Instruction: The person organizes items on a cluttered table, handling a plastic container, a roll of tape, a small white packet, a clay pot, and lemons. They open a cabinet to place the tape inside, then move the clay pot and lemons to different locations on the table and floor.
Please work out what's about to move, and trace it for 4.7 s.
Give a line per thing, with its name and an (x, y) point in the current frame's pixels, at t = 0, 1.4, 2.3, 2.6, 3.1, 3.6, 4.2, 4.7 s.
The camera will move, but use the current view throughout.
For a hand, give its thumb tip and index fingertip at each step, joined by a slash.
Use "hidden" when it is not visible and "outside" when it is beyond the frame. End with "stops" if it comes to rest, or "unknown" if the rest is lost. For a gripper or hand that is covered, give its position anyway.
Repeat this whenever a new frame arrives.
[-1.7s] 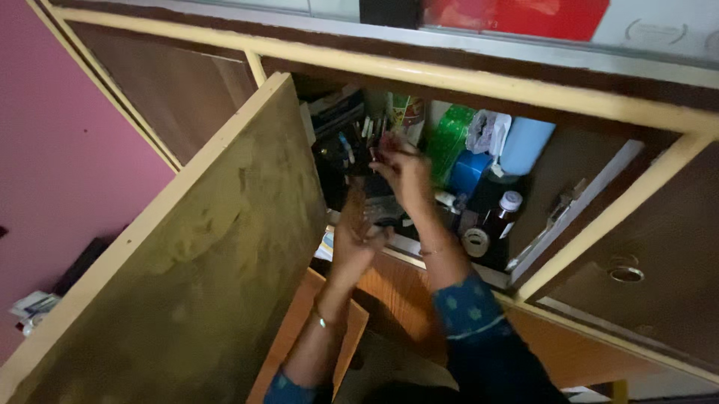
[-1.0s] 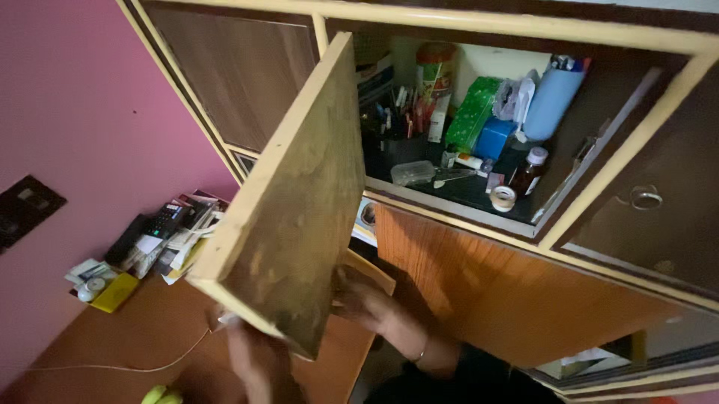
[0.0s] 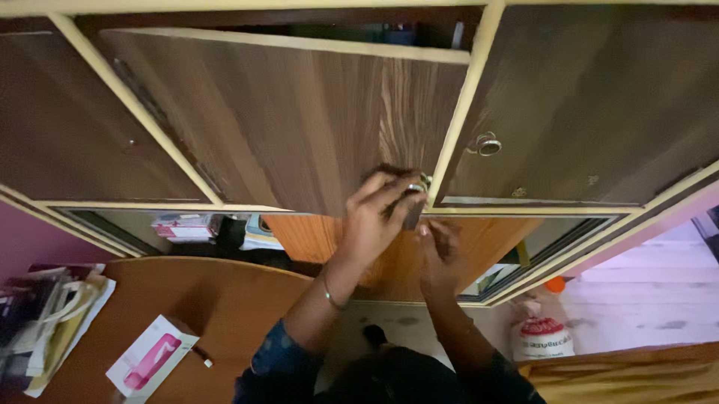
white and pink cardboard box: (152, 359) (152, 359) (134, 357) (115, 304) (135, 297) stops
left hand: (418, 194)/(417, 173) (218, 373)/(212, 368) (171, 385)/outside (159, 335)/(123, 347) (181, 371)/(166, 373) (203, 403)/(186, 403) outside outside
right hand: (425, 231)/(427, 222) (218, 365)/(216, 360) (160, 358)/(121, 334) (125, 326)/(130, 281) (173, 328)/(181, 293) (183, 349)/(177, 343) outside outside

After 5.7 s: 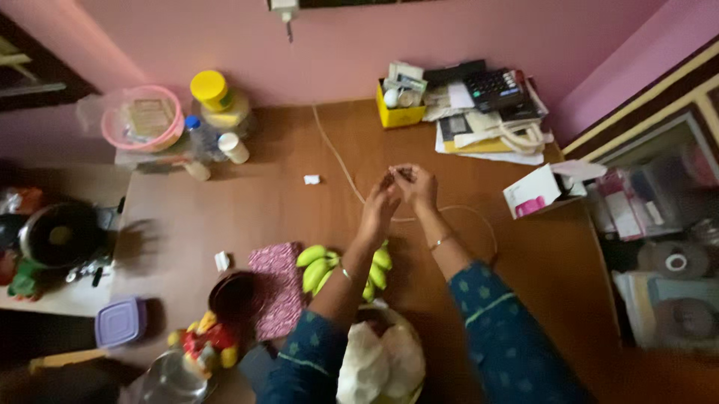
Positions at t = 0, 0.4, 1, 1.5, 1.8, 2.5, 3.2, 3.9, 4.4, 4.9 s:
tiny brownish scrap: (399, 171) (416, 110) hidden hidden hidden hidden hidden hidden hidden hidden
round basket with white bags: (380, 359) (380, 359) (380, 359) (373, 354) (373, 349) (398, 330) (295, 195) (297, 142) (306, 145) (306, 145)
small folded white receipt: (311, 178) (311, 178) (311, 178) (311, 178) (311, 178) (311, 178) (311, 178) (311, 178) (308, 193) (329, 296)
left hand: (389, 189)/(389, 174) (373, 120)/(401, 116) (395, 197)/(420, 184) (341, 375)/(314, 354) (321, 373)/(325, 361) (355, 358)/(350, 336) (276, 236)/(268, 230) (269, 177)/(278, 164) (299, 196)/(297, 188) (327, 292)/(335, 276)
right hand: (395, 171)/(396, 169) (416, 112)/(418, 110) (435, 185)/(431, 178) (407, 335)/(411, 319) (415, 329)/(412, 324) (445, 324)/(442, 323) (340, 196)/(337, 198) (324, 156)/(332, 159) (313, 190)/(314, 184) (345, 294)/(342, 285)

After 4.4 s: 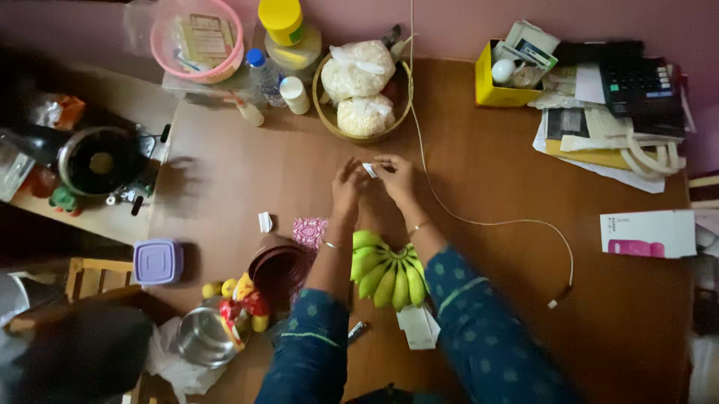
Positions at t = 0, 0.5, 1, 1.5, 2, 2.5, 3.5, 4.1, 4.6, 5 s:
small folded white receipt: (370, 169) (396, 331) outside outside outside outside outside outside outside outside
left hand: (358, 169)/(356, 158) (387, 318)/(396, 297) outside/(366, 391) outside outside outside outside outside/(377, 370) outside/(385, 390) outside
right hand: (374, 164)/(376, 157) (411, 332)/(409, 319) outside outside outside outside outside outside outside outside

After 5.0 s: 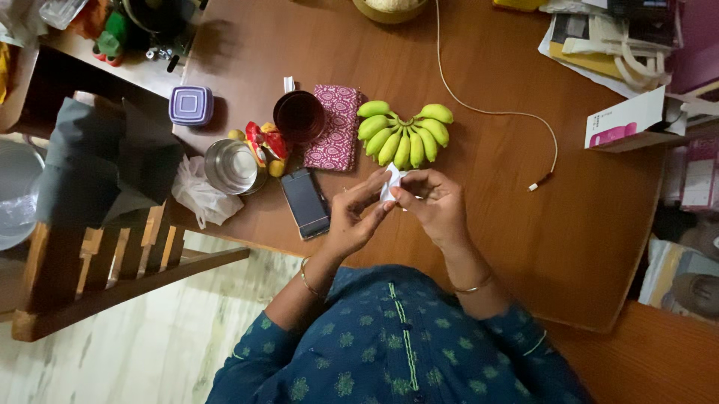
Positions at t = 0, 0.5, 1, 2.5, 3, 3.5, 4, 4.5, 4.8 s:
small folded white receipt: (391, 183) (397, 187) (399, 200) (416, 156) (472, 103) outside hidden hidden hidden
left hand: (390, 205)/(389, 176) (395, 200)/(398, 180) (374, 178)/(382, 183) (410, 156)/(414, 146) (471, 99)/(464, 99) (509, 14)/(497, 3) outside (441, 57)/(461, 61) (388, 165)/(394, 161)
right hand: (398, 191)/(402, 180) (400, 191)/(411, 173) (423, 188)/(402, 177) (435, 164)/(432, 160) (478, 113)/(481, 99) outside outside (500, 61)/(500, 56) (417, 182)/(438, 170)

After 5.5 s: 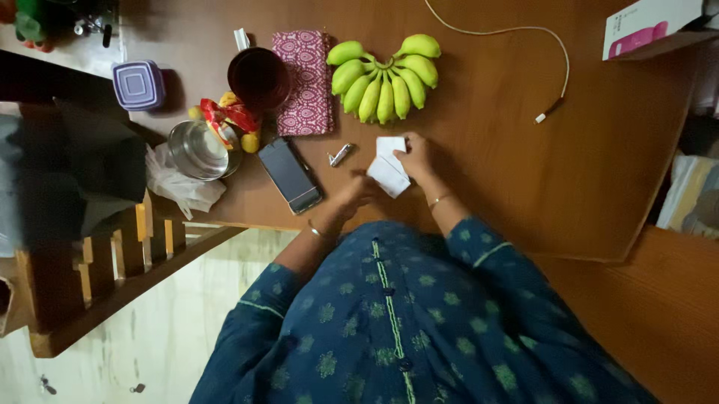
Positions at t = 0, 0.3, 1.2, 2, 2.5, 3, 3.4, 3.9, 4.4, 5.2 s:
white paper slip: (391, 149) (432, 135) (434, 150) outside outside outside hidden hidden hidden hidden
white folded paper slip: (388, 176) (402, 183) (428, 160) outside outside outside hidden hidden hidden hidden
left hand: (373, 179)/(375, 179) (393, 186)/(384, 169) (415, 151)/(423, 144) outside outside outside outside outside (414, 128)/(400, 99) (240, 129)/(214, 104)
right hand: (395, 150)/(399, 137) (433, 142)/(435, 141) (433, 162)/(438, 148) outside/(511, 3) outside outside outside outside (417, 108)/(422, 103) (313, 113)/(343, 98)

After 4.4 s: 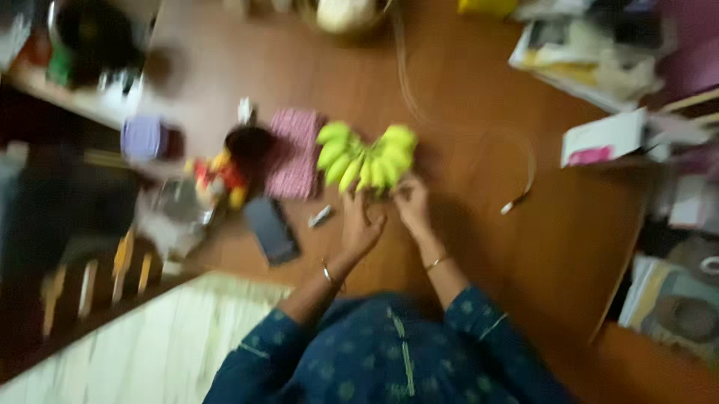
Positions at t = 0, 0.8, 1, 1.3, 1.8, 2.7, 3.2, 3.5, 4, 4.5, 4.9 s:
brown clay pot: (249, 146) (249, 146) (255, 143) (274, 137) (278, 152) (322, 218) (305, 219) (265, 176) (220, 39) outside outside
left hand: (384, 212)/(373, 186) (223, 197)/(201, 174) (216, 154)/(203, 127) (235, 139)/(236, 121) (240, 164)/(252, 144) (296, 233)/(306, 225) (290, 241)/(301, 232) (186, 191)/(210, 180) (165, 36)/(180, 39) outside outside
right hand: (394, 188)/(398, 185) (301, 178)/(330, 169) (296, 180)/(316, 174) (295, 182)/(312, 179) (254, 199)/(287, 149) (312, 283)/(318, 229) (280, 285)/(283, 219) (224, 223)/(239, 166) (160, 65)/outside outside outside

